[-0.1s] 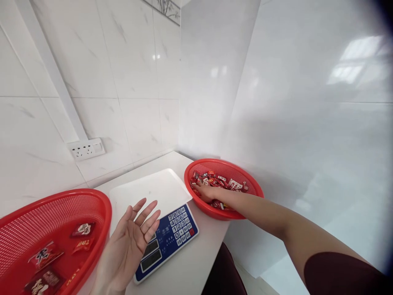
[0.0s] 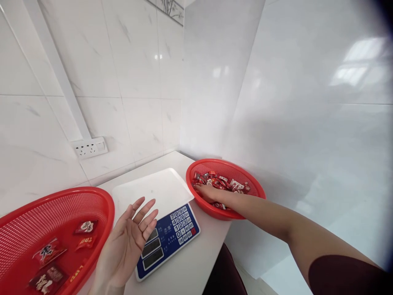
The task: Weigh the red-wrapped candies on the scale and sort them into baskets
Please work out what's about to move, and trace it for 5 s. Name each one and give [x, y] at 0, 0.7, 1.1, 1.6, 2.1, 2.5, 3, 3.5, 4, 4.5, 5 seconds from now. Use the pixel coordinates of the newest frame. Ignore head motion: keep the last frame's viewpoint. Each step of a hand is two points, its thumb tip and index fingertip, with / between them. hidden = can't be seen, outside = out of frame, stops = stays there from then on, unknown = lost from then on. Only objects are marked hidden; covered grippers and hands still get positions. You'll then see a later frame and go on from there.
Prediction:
handful of red, orange and white candies: hidden [205, 168] [161, 192] [161, 198] [151, 207] [154, 203] stops
handful of red-wrapped candies: hidden hidden hidden hidden hidden hidden hidden hidden hidden [180, 181] [123, 204]
left hand: [136, 207]/[143, 196] [131, 209]/[133, 201] [118, 207]/[120, 202] [101, 209]/[104, 203] [104, 208]/[107, 204] [100, 209]/[103, 204] [111, 205]/[113, 200] [119, 204]/[119, 199] [119, 206]/[120, 201] [136, 207]/[137, 201] [128, 205]/[129, 202]

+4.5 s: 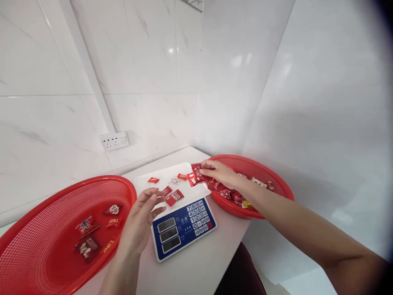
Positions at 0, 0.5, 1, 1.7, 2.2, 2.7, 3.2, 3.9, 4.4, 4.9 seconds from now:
handful of red-wrapped candies: [197, 175] [145, 191] [158, 195] [138, 192] [129, 194] [118, 194] [125, 193] stops
left hand: [157, 194]/[158, 190] [150, 192]/[150, 190] [162, 197]/[163, 193] [142, 190]/[147, 192] [131, 190]/[138, 190] [122, 191]/[130, 191] [128, 190]/[134, 192] stops
right hand: [200, 171]/[200, 172] [176, 179]/[177, 174] [173, 188]/[171, 181] [184, 187]/[181, 185] [172, 173]/[167, 173] [160, 179]/[154, 182] [196, 179]/[190, 181] [190, 167]/[185, 168] [180, 177]/[177, 176] [172, 189]/[169, 187]

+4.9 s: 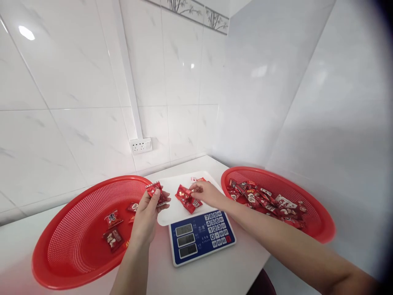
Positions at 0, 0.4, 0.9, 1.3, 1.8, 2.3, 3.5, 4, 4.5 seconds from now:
handful of red, orange and white candies: [189, 202] [188, 199] [204, 188] [204, 188] [204, 188] [204, 188] [194, 191] [192, 198] [195, 197]
handful of red-wrapped candies: [156, 192] [156, 192] [159, 192] [164, 192] [214, 217] [266, 223] hidden hidden hidden
left hand: [159, 189]/[162, 190] [160, 190]/[164, 190] [163, 191]/[165, 189] [169, 193]/[168, 189] [214, 218]/[218, 215] [269, 278]/[252, 234] [209, 201]/[205, 189] [204, 188]/[202, 183] [206, 202]/[204, 192]
right hand: [192, 195]/[189, 192] [193, 198]/[188, 196] [191, 187]/[186, 184] [205, 185]/[202, 181] [215, 226]/[211, 211] [260, 229]/[260, 218] [236, 251]/[230, 243] stops

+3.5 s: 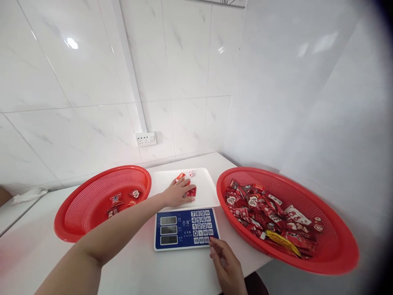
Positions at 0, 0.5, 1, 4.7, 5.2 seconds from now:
handful of red, orange and white candies: [186, 186] [186, 193] [187, 192] [173, 193] [173, 193]
left hand: [196, 198]/[197, 186] [196, 185]/[197, 179] [193, 198]/[195, 188] unknown

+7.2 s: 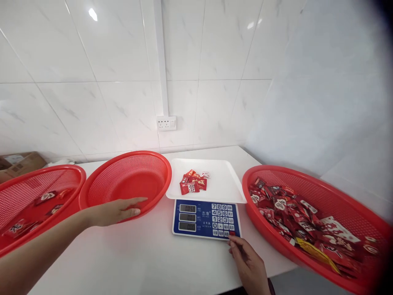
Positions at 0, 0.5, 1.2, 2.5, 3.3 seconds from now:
handful of red, orange and white candies: [193, 182] [193, 182] [197, 182] [201, 180] [161, 156]
left hand: [137, 211]/[145, 196] [158, 214]/[163, 188] [195, 196]/[194, 175] [207, 186]/[203, 169] [168, 158]/[166, 156]

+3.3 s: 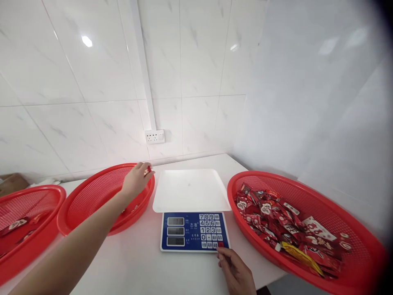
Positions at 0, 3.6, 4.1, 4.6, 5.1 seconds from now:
handful of red, orange and white candies: [148, 170] [127, 203] stops
handful of red patterned candies: hidden [193, 185] [188, 196] stops
left hand: [154, 171]/[153, 169] [210, 286]/[207, 287] [206, 286]/[206, 288] [206, 287]/[208, 289] [203, 284]/[205, 286]
right hand: [219, 256]/[216, 251] [187, 173]/[185, 170] [211, 168]/[208, 167] [253, 184]/[251, 185] [204, 177]/[204, 176]

